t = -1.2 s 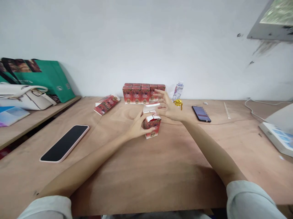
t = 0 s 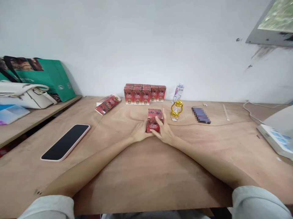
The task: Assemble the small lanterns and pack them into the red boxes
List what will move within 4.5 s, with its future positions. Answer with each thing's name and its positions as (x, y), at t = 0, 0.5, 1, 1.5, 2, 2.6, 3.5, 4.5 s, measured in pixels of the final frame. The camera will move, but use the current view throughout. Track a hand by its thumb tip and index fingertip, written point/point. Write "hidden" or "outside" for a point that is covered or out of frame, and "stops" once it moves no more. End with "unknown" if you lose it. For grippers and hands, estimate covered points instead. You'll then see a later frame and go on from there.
red lantern box: (154, 121) (156, 113) (156, 113) (156, 112) (156, 111) (156, 111) (154, 101) (157, 100)
left hand: (155, 134)/(153, 119) (153, 132)/(150, 123) (153, 132)/(149, 123) (152, 132)/(148, 121) (152, 132)/(149, 121) (152, 132)/(149, 120) (154, 117)/(149, 105) (155, 114)/(152, 105)
right hand: (151, 130)/(152, 115) (156, 127)/(153, 114) (156, 127)/(153, 118) (155, 127)/(152, 119) (156, 127)/(154, 122) (156, 126)/(158, 116) (156, 109)/(157, 107) (155, 107)/(161, 107)

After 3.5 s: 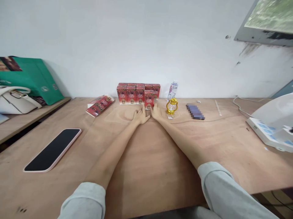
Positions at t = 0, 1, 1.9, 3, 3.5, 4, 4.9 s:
small gold lantern: (172, 106) (172, 106) (172, 106) (172, 106) (171, 105) (167, 108) (159, 115)
left hand: (150, 116)/(144, 104) (151, 114)/(148, 104) (146, 111)/(142, 107) (145, 111)/(145, 109) (154, 114)/(155, 112) (165, 124)/(165, 120) (153, 126)/(152, 126)
right hand: (151, 108)/(152, 107) (150, 106)/(157, 106) (150, 103)/(154, 102) (173, 114)/(183, 105) (166, 110)/(169, 107) unknown

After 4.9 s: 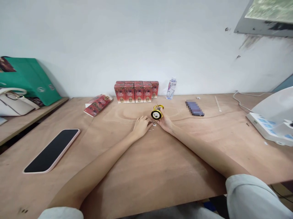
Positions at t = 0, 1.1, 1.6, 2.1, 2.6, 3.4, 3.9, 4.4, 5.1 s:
left hand: (152, 124)/(151, 124) (151, 121)/(151, 122) (146, 114)/(147, 114) (149, 118)/(150, 118) (150, 119)/(151, 119) (155, 128)/(154, 126) (156, 123)/(154, 123) (153, 118)/(153, 118) (155, 118)/(155, 119)

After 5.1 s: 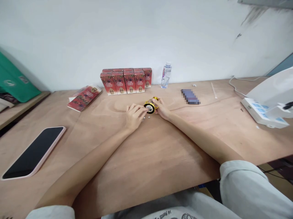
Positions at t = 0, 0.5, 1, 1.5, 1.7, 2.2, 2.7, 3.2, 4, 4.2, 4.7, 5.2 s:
left hand: (147, 110)/(148, 110) (147, 111)/(149, 110) (151, 116)/(147, 116) (148, 117)/(148, 117) (150, 114)/(149, 115) (148, 111)/(147, 111) (147, 111)/(148, 112) (145, 110)/(148, 110) (144, 113)/(151, 104) (144, 113)/(151, 103) (144, 110)/(148, 104) (143, 110)/(148, 104)

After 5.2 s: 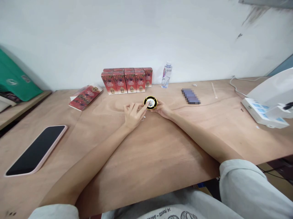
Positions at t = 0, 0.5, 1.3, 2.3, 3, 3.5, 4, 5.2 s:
small gold lantern: (151, 103) (152, 104) (153, 99) (150, 103) (151, 106) (150, 108) (150, 109) (149, 111)
small white battery cover: (144, 117) (144, 117) (144, 117) (137, 102) (143, 100) (144, 109) (147, 109) (147, 111)
left hand: (144, 109)/(149, 104) (145, 110)/(148, 103) (145, 107)/(142, 102) (142, 102)/(137, 104) (144, 101)/(148, 99) (148, 105)/(147, 106) (148, 104)/(150, 104) (151, 106)/(150, 108)
right hand: (153, 110)/(152, 102) (145, 110)/(145, 105) (147, 108)/(149, 105) (146, 112)/(146, 108) (145, 115)/(144, 108) (145, 117)/(143, 109) stops

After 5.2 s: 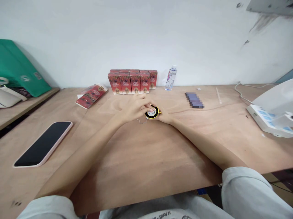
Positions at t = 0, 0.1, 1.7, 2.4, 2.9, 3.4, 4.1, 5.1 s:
small gold lantern: (153, 112) (153, 112) (153, 114) (153, 112) (153, 113) (154, 109) (156, 104) (155, 106)
small white battery cover: (151, 113) (151, 112) (153, 115) (153, 112) hidden hidden (155, 102) (154, 105)
left hand: (156, 108)/(154, 109) (156, 108)/(154, 109) (152, 112)/(155, 111) (156, 112)/(155, 108) (154, 112)/(152, 111) (154, 112)/(152, 105) (146, 117)/(147, 119) (151, 106)/(150, 107)

